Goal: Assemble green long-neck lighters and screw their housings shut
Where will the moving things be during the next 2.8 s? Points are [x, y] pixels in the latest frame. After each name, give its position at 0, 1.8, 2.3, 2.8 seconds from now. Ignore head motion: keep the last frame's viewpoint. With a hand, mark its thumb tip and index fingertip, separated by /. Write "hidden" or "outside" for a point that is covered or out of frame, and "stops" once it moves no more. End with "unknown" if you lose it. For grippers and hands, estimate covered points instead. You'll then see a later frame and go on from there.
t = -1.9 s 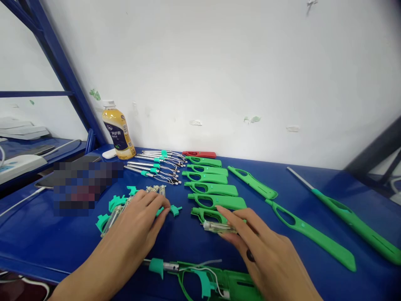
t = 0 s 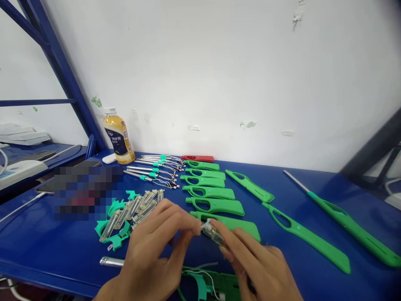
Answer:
green long-neck lighter body with metal tube: [202, 283] [218, 286] [219, 288] [217, 290]
clear lighter fuel tank: [213, 233] hidden hidden [227, 267]
screwdriver with dark translucent handle: [251, 286] hidden hidden [267, 300]
left hand: [190, 220]/[200, 238] [203, 258]/[217, 263] [202, 258]/[218, 263] [201, 261]/[217, 267]

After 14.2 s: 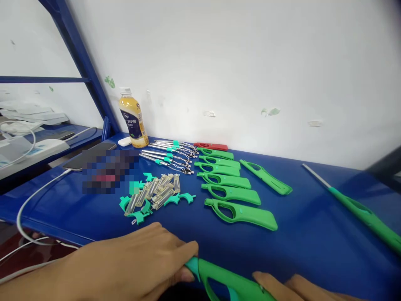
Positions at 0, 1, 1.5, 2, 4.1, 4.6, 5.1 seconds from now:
green long-neck lighter body with metal tube: [216, 278] [211, 281] [207, 287] [213, 252] [216, 248] stops
green housing cover half: [237, 284] [227, 286] [223, 291] [233, 254] stops
left hand: [178, 268]/[191, 267] [147, 286]/[174, 281] [152, 290]/[169, 290] [181, 251]/[197, 241] [175, 199]/[180, 199] [175, 197]/[179, 197] [181, 191]/[180, 195]

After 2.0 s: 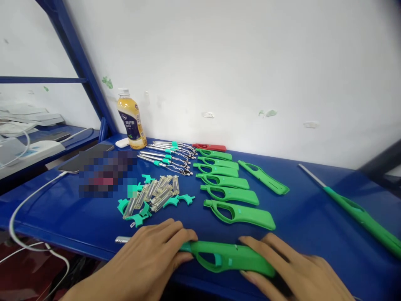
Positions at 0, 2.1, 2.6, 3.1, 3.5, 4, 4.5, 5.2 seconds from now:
screwdriver with dark translucent handle: [282, 286] hidden hidden hidden [287, 281] [288, 281] [312, 291] [305, 279]
left hand: [181, 253]/[197, 242] [175, 201]/[180, 201] [175, 199]/[178, 199] [181, 193]/[180, 196] [179, 190]/[177, 195] [179, 193]/[178, 196] [177, 204]/[178, 205] [185, 209]/[183, 214]

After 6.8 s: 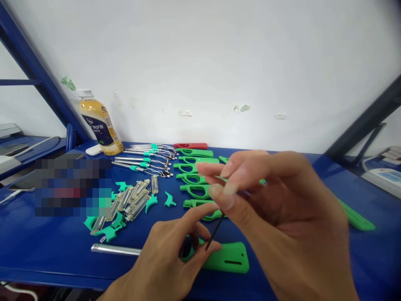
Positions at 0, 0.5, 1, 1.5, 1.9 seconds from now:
green long-neck lighter body with metal tube: [204, 253] [197, 254] [194, 255] [221, 257] [185, 250]
green housing cover half: [226, 257] [224, 257] [222, 258] [243, 259] [246, 260]
screwdriver with dark translucent handle: [224, 213] [221, 215] [218, 214] [266, 214] [275, 229]
left hand: [208, 236]/[222, 208] [211, 239]/[217, 207] [212, 240]/[217, 207] [243, 246]/[249, 214] [257, 251]/[261, 225]
right hand: [214, 190]/[227, 192] [213, 187]/[217, 192] [212, 188]/[212, 193] [259, 207]/[255, 193] [274, 221]/[264, 219]

